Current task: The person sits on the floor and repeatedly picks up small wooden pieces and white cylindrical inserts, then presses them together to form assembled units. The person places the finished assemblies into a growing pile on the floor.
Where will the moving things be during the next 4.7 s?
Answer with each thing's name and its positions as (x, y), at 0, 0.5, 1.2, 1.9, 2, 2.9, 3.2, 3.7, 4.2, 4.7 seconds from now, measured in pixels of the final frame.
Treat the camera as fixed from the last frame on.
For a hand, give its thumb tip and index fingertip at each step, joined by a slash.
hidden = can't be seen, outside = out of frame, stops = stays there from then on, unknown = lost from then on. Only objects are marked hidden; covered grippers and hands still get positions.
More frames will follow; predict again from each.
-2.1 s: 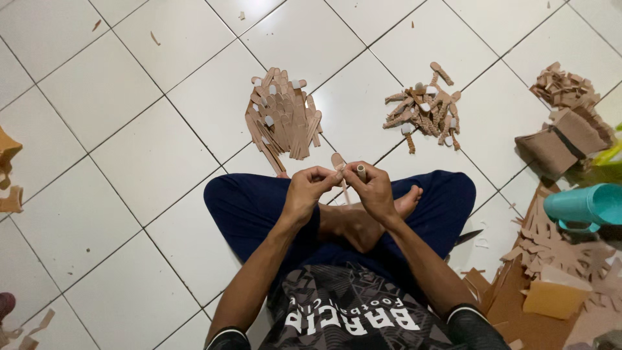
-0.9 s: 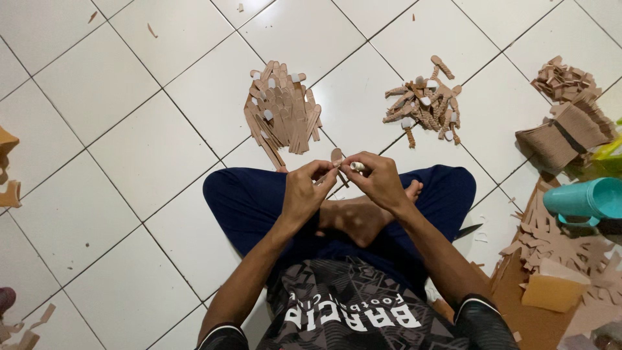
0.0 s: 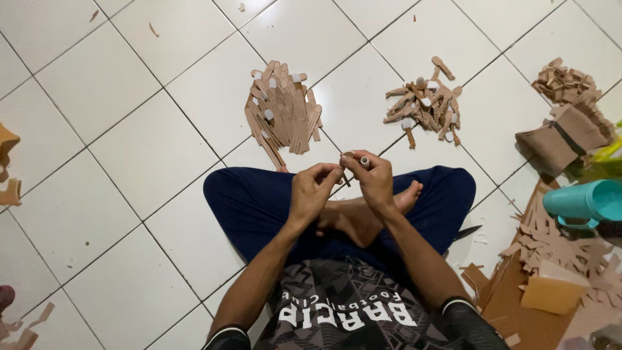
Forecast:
tan braided strap with a rounded tip: (343, 170) (333, 159) (337, 164) (339, 158) (340, 159) (337, 160) (341, 164) (338, 157) (337, 154) (332, 154)
small white cylindrical spool: (364, 161) (356, 167) (359, 167) (364, 165) (363, 164) (358, 165) (355, 163) (362, 162) (365, 158) (349, 168)
left hand: (339, 171)/(339, 168) (332, 164)/(333, 162) (335, 167)/(329, 168) (338, 165)/(339, 159) (336, 166)/(341, 161) (335, 168)/(333, 163) (336, 167)/(334, 161) (339, 165)/(339, 164) (334, 162)/(337, 161) (331, 162)/(331, 158)
right hand: (346, 159)/(344, 157) (342, 168)/(342, 164) (343, 169)/(343, 164) (346, 164)/(343, 161) (345, 167)/(342, 164) (342, 165)/(341, 159) (341, 162)/(341, 174) (344, 160)/(342, 158) (348, 151)/(339, 150) (340, 165)/(341, 158)

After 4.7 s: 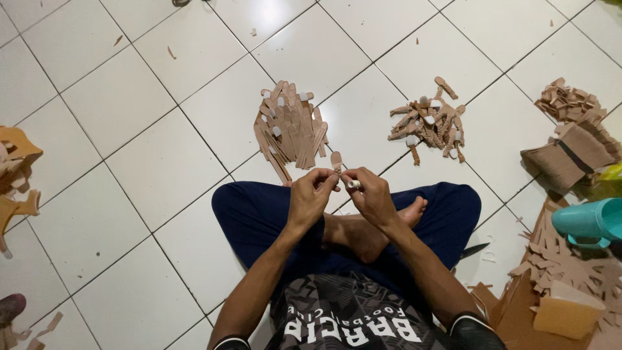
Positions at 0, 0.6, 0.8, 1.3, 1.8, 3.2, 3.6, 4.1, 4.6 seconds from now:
small white cylindrical spool: (354, 184) (357, 187) (365, 181) (364, 182) (366, 177) (360, 181) (356, 182) (354, 191) (366, 178)
left hand: (336, 177)/(336, 174) (338, 181)/(337, 185) (341, 180)/(343, 178) (340, 178)/(342, 173) (337, 178)/(337, 175) (334, 175)/(337, 171) (335, 171)/(334, 168) (334, 181)/(331, 185) (335, 177)/(334, 166)

